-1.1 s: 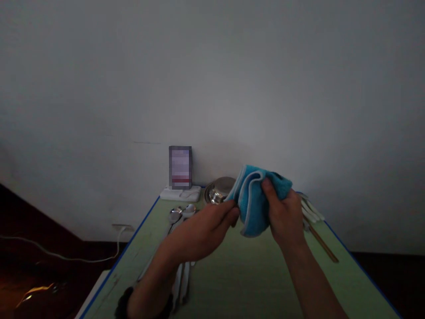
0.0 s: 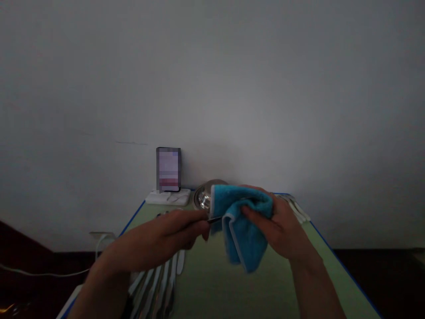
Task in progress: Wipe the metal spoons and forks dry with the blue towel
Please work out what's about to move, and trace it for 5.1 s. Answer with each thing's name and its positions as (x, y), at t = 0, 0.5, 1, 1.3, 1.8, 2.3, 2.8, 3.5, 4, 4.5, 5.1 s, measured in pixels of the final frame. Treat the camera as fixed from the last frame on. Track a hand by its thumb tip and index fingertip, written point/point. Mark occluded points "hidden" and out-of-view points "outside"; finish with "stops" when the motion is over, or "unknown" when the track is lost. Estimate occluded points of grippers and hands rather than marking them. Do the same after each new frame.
blue towel: (242, 222) (248, 233) (243, 242) (258, 228) (257, 219) (271, 226) (267, 221) (245, 245) (250, 248) (233, 240) (257, 229)
metal spoon: (218, 219) (219, 220) (218, 227) (223, 214) (225, 223) (220, 218) (210, 218) hidden hidden (217, 222) (219, 216)
left hand: (208, 228)/(210, 236) (210, 229)/(217, 225) (212, 234)/(217, 236) (207, 219)/(209, 225) (212, 231)/(206, 238) (199, 225)/(199, 232) (192, 222)/(188, 229) (208, 221)/(204, 225) (212, 222)/(208, 227) (212, 221)/(204, 223) (204, 214)/(200, 218)
right hand: (244, 203)/(236, 188) (240, 227)/(233, 216) (231, 234)/(225, 228) (253, 218)/(242, 204) (248, 223)/(239, 202) (277, 202)/(256, 196) (285, 185)/(254, 190) (233, 244)/(230, 226) (237, 231)/(244, 237) (224, 233)/(223, 225) (259, 217)/(251, 207)

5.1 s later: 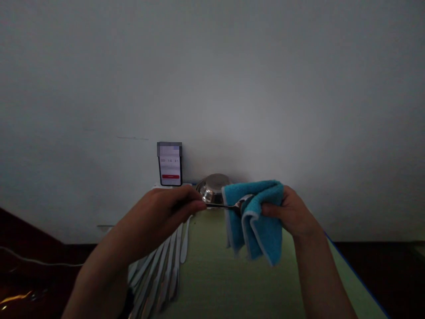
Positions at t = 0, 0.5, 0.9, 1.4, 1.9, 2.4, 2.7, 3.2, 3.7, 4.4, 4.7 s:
blue towel: (256, 218) (234, 209) (242, 208) (241, 194) (252, 222) (271, 196) (255, 196) (244, 212) (243, 220) (232, 207) (246, 226)
metal spoon: (219, 206) (212, 196) (217, 202) (218, 202) (219, 202) (225, 196) (228, 198) (220, 211) (215, 209) (207, 200) (218, 209)
left hand: (204, 204)/(200, 208) (208, 201)/(199, 202) (204, 201)/(198, 206) (219, 195)/(214, 199) (214, 200)/(210, 211) (208, 199)/(202, 213) (216, 202)/(208, 219) (214, 215)/(217, 222) (208, 212)/(210, 222) (204, 200)/(200, 213) (213, 212)/(211, 221)
right hand: (258, 207)/(251, 198) (230, 194)/(233, 192) (246, 185)/(240, 186) (238, 188)/(244, 175) (245, 212)/(242, 196) (271, 194)/(267, 178) (249, 206)/(251, 170) (235, 202)/(230, 191) (235, 208)/(230, 200) (235, 194)/(228, 184) (241, 213)/(228, 203)

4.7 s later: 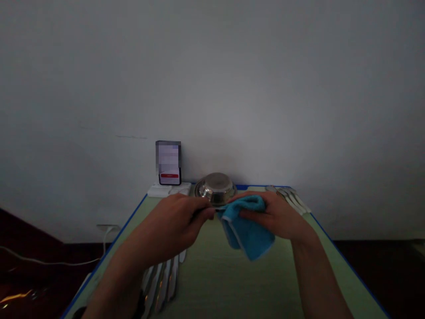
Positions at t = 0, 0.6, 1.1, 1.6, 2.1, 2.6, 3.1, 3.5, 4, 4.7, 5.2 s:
blue towel: (247, 227) (252, 187) (239, 192) (246, 205) (241, 213) (242, 200) (244, 208) (250, 213) (241, 208) (251, 220) (265, 200)
metal spoon: (218, 209) hidden hidden (220, 200) (215, 197) (218, 191) (222, 193) (226, 195) (217, 198) (220, 198) (236, 199)
left hand: (213, 212)/(211, 221) (225, 201)/(226, 213) (225, 209)/(236, 211) (213, 206)/(204, 222) (213, 203)/(212, 205) (219, 197)/(216, 206) (220, 197)/(219, 206) (218, 199)/(219, 205) (215, 199)/(216, 206) (211, 195)/(207, 203) (231, 205)/(218, 224)
right hand: (242, 214)/(229, 204) (261, 175)/(250, 180) (248, 177)/(245, 172) (246, 190)/(241, 181) (238, 195)/(236, 196) (244, 183)/(242, 191) (250, 180)/(242, 189) (245, 187)/(244, 190) (237, 191)/(240, 188) (244, 198)/(237, 197) (272, 174)/(264, 181)

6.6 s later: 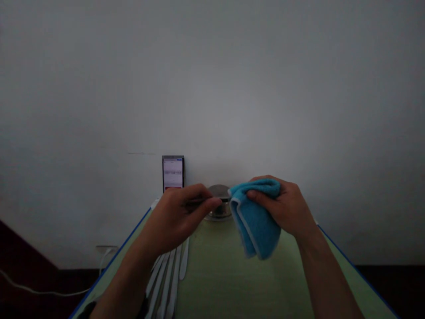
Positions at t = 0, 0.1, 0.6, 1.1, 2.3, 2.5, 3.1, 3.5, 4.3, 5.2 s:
blue towel: (256, 217) (257, 220) (270, 225) (258, 215) (254, 226) (247, 225) (254, 198) (251, 227) (246, 224) (250, 226)
metal spoon: (225, 200) (226, 201) (229, 203) (228, 201) (226, 209) (225, 206) (223, 197) (225, 204) (218, 207) (221, 207)
left hand: (218, 203)/(212, 211) (216, 202)/(210, 212) (217, 206)/(214, 211) (220, 204)/(214, 212) (225, 214)/(219, 220) (230, 216)/(227, 218) (220, 200)/(215, 212) (218, 207)/(195, 219) (216, 205)/(196, 223) (217, 211)/(193, 225)
right hand: (248, 193)/(248, 188) (249, 194)/(245, 188) (263, 206)/(250, 196) (252, 196)/(249, 191) (243, 219)/(239, 210) (237, 220)/(235, 215) (256, 178)/(252, 183) (246, 212)/(233, 199) (241, 203)/(235, 200) (244, 209)/(238, 204)

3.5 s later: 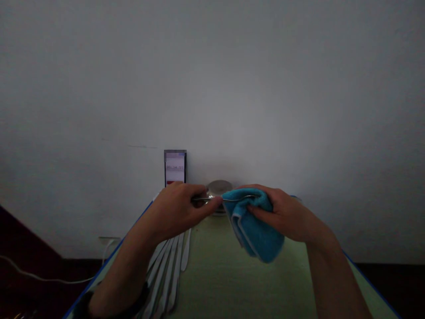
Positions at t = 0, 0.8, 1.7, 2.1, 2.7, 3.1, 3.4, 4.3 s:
blue towel: (254, 222) (249, 220) (253, 222) (248, 218) (245, 197) (256, 212) (262, 221) (247, 242)
metal spoon: (228, 199) (221, 202) (225, 202) (223, 199) (229, 201) (232, 202) (231, 200) (225, 216)
left hand: (221, 202)/(198, 213) (220, 200)/(199, 217) (220, 205)/(196, 219) (220, 205)/(196, 215) (220, 198)/(209, 216) (228, 204)/(215, 221) (219, 188)/(214, 201) (214, 177)/(236, 174)
right hand: (249, 208)/(236, 194) (245, 199)/(238, 195) (247, 205)/(241, 200) (246, 198)/(238, 200) (247, 178)/(247, 177) (256, 198)/(251, 190) (257, 207)/(249, 203) (236, 229)/(240, 234)

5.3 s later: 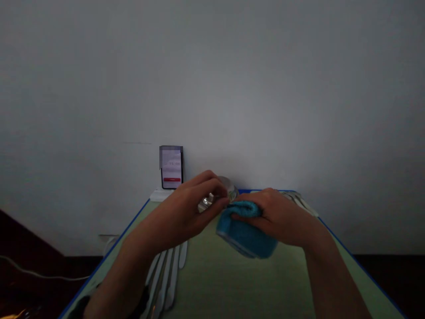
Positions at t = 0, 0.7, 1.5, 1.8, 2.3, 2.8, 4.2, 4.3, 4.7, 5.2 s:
blue towel: (244, 231) (239, 227) (245, 219) (246, 195) (252, 208) (245, 202) (245, 220) (248, 214) (244, 212) (234, 221)
metal spoon: (229, 203) (220, 203) (212, 203) (213, 194) (220, 195) (213, 195) (217, 196) (218, 194) (216, 191) (207, 203)
left hand: (226, 201)/(228, 203) (225, 195)/(220, 202) (202, 210)/(197, 218) (212, 197)/(201, 220) (211, 203)/(203, 219) (210, 201)/(203, 222) (212, 202)/(214, 198) (214, 199)/(217, 198) (207, 199)/(212, 196) (207, 208)/(197, 222)
right hand: (236, 216)/(231, 215) (231, 214)/(230, 212) (236, 205)/(236, 204) (243, 174)/(243, 175) (246, 195)/(238, 192) (248, 180)/(261, 201) (235, 198)/(228, 197) (241, 193)/(230, 187) (241, 197)/(228, 184) (227, 203)/(234, 212)

